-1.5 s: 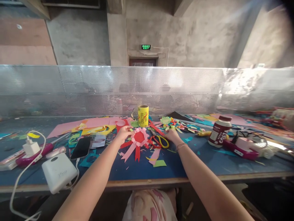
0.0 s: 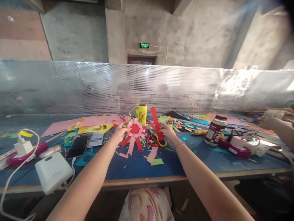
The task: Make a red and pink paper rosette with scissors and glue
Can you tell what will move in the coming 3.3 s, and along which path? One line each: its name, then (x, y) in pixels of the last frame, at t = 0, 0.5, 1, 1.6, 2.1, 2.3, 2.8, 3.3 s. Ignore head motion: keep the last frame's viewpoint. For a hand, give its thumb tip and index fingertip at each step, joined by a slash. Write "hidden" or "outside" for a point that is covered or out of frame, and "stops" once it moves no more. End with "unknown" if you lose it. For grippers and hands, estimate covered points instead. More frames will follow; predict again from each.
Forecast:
red and pink paper rosette: (135, 131) (137, 132) (133, 139) stops
red paper strip: (156, 123) (156, 124) (148, 124) (131, 123) (132, 120) (131, 120) (139, 122) (139, 122)
red and yellow scissors: (157, 141) (157, 141) (157, 141) (152, 138) (156, 132) (154, 131) (151, 134) (151, 133)
left hand: (132, 129)/(129, 123) (134, 131)/(132, 124) (135, 130)/(133, 127) (133, 128)/(134, 125) (130, 126)/(131, 125) (129, 125)/(130, 124) (135, 128)/(136, 127) (135, 128)/(135, 128)
right hand: (160, 131)/(159, 127) (157, 130)/(159, 128) (149, 132)/(150, 129) (150, 139)/(152, 135) (152, 134)/(156, 131) (148, 135)/(152, 129) (145, 136)/(149, 133) (145, 135)/(150, 133)

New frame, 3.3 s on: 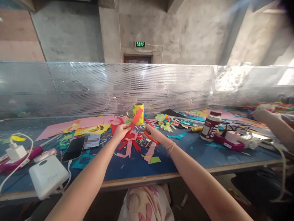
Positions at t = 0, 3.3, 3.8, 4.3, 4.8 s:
red paper strip: (135, 122) (128, 129) (127, 127) (130, 130) (134, 133)
red and yellow scissors: (148, 131) (155, 136) stops
yellow hot glue gun: (197, 129) hidden (215, 67) (159, 108) (153, 121)
left hand: (132, 127)/(132, 128) (130, 126)/(129, 127) (129, 125)/(126, 125) (132, 130)/(132, 128) (135, 133)/(133, 133)

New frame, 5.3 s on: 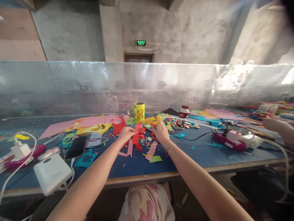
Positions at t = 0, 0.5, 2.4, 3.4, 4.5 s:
red paper strip: (136, 133) (137, 132) (134, 128) (138, 127) (141, 129)
yellow hot glue gun: (153, 121) (153, 121) hidden (165, 134) (165, 134)
left hand: (137, 132)/(136, 133) (138, 132)/(136, 133) (135, 127)/(132, 126) (138, 127)/(135, 127) (141, 129)/(140, 127)

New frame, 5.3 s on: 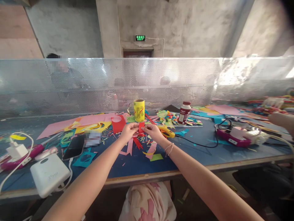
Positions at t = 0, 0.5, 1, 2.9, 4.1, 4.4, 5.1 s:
red paper strip: (142, 128) (142, 128) (144, 129) (134, 125) (140, 129) stops
yellow hot glue gun: (166, 131) (166, 131) (166, 131) (160, 127) (153, 117) stops
left hand: (140, 128)/(141, 126) (140, 128)/(142, 127) (142, 128)/(144, 127) (132, 126)/(132, 124) (137, 131)/(136, 129) (137, 130)/(136, 129) (135, 130)/(135, 127)
right hand: (141, 127)/(147, 132) (142, 126)/(146, 128) (144, 125)/(145, 127) (161, 129)/(164, 130) (153, 121)/(157, 119) (154, 122)/(157, 119) (156, 121)/(158, 119)

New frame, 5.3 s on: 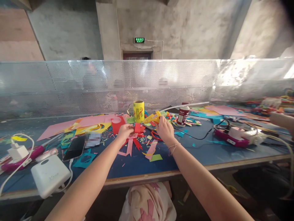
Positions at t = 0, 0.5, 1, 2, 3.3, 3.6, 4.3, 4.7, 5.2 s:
red and pink paper rosette: (132, 139) (132, 139) (132, 139) (132, 139) hidden (132, 133) (134, 127) (132, 126) (129, 120)
red paper strip: (138, 128) (133, 123) (138, 125) (140, 126) (147, 123) (150, 122) (153, 120) (152, 114) (147, 111)
yellow hot glue gun: (153, 118) (160, 124) (170, 132) stops
left hand: (134, 130)/(134, 128) (132, 125)/(130, 124) (136, 126)/(135, 125) (140, 127)/(136, 127) unknown

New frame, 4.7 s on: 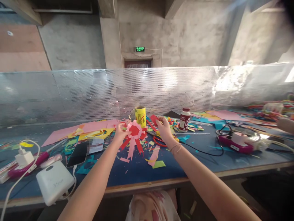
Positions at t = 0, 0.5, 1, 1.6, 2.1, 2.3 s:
red and pink paper rosette: (134, 132) (132, 126) (129, 124) (132, 126) (131, 127) (132, 129)
red paper strip: (154, 120) (149, 117) (153, 114) (140, 125) (137, 129) (138, 128)
left hand: (132, 131)/(125, 124) (129, 127)/(127, 126) (126, 126)/(130, 120) (128, 129)/(132, 131) (129, 130)/(131, 129) (132, 131)/(134, 128)
right hand: (156, 120)/(156, 119) (150, 117)/(149, 115) (155, 116)/(152, 112) (142, 126)/(136, 122) (140, 130)/(134, 128) (140, 130)/(134, 124)

